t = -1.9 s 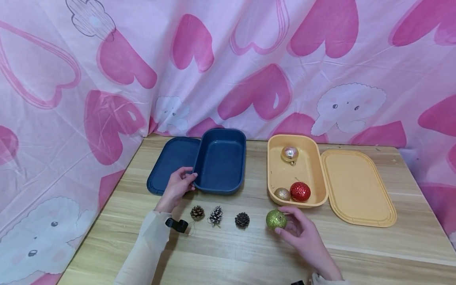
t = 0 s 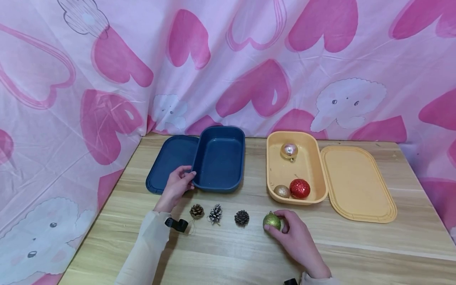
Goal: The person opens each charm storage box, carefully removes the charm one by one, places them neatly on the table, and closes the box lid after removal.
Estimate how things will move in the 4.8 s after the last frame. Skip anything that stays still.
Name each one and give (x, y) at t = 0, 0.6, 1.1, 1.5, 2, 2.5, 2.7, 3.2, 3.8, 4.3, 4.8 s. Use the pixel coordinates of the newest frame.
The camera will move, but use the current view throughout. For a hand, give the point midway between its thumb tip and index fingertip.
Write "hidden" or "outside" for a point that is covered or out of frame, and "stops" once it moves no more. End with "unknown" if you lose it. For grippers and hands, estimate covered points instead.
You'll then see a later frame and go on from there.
left hand: (194, 171) (194, 170) (194, 170) (194, 171) (194, 171) (194, 170) (194, 170) (194, 170) (202, 171) stops
right hand: (270, 223) (271, 218) (270, 220) (270, 219) (270, 218) (275, 218) (278, 219) (293, 210) (312, 173) (300, 154) (292, 151)

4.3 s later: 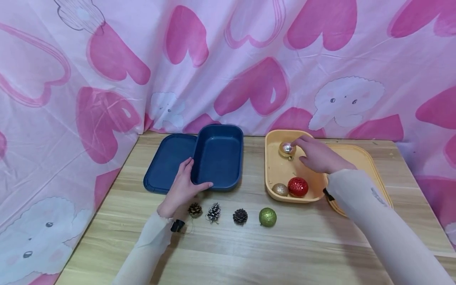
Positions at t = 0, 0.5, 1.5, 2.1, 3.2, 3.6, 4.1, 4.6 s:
shiny smooth gold ball ornament: (287, 150) (286, 150) (289, 159) (296, 152) (311, 182) (311, 194) (312, 207) (309, 216)
left hand: (202, 172) (201, 172) (237, 165) (261, 169) (269, 175) (267, 174) (265, 165) (266, 164)
right hand: (298, 153) (290, 150) (294, 161) (297, 154) (314, 184) (316, 197) (316, 210) (312, 217)

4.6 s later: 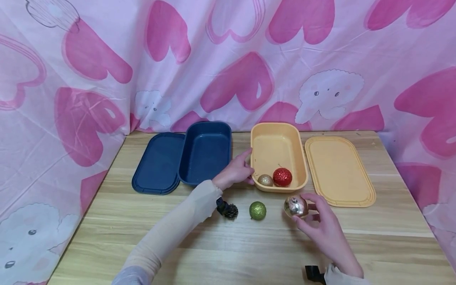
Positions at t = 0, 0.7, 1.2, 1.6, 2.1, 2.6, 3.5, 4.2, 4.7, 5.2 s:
shiny smooth gold ball ornament: (296, 208) (296, 218) (293, 216) (289, 215) stops
right hand: (299, 209) (293, 217) (289, 215) (285, 214) (284, 212) (284, 211) (287, 209) (295, 204) (308, 190) (298, 180)

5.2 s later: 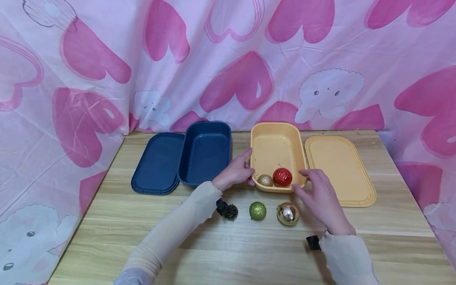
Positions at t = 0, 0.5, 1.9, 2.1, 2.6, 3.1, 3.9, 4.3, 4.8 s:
red textured ball ornament: (282, 177) (282, 177) (282, 177) (282, 176) (284, 174) (287, 171) (290, 170) (293, 171) (302, 175)
right hand: (299, 180) (288, 174) (282, 175) (283, 175) (284, 174) (287, 172) (290, 172) (293, 174) (304, 178)

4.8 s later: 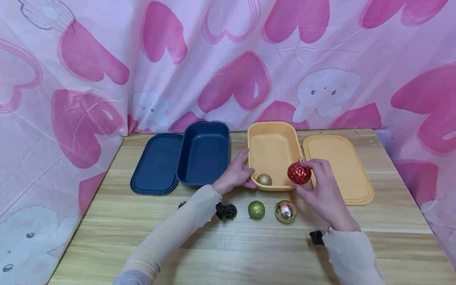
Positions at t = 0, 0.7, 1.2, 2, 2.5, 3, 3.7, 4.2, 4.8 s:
red textured ball ornament: (299, 173) (314, 185) (313, 196) (314, 210) stops
right hand: (301, 177) (318, 189) (316, 200) (315, 215) (317, 217) (314, 217) (309, 212) (310, 212) (311, 209)

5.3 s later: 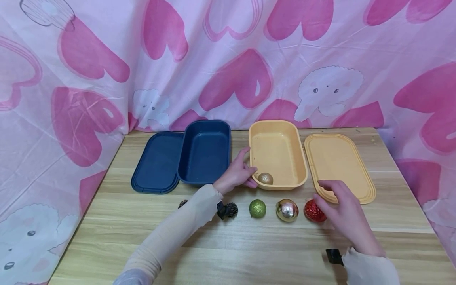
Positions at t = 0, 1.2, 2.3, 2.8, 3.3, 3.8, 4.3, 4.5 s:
small gold glitter ball ornament: (265, 179) (265, 179) (264, 178) (267, 175) (277, 171) (296, 171) (317, 177) (328, 180)
right hand: (319, 191) (270, 175) (266, 174) (267, 172) (275, 168) (297, 170) (320, 175) (331, 177)

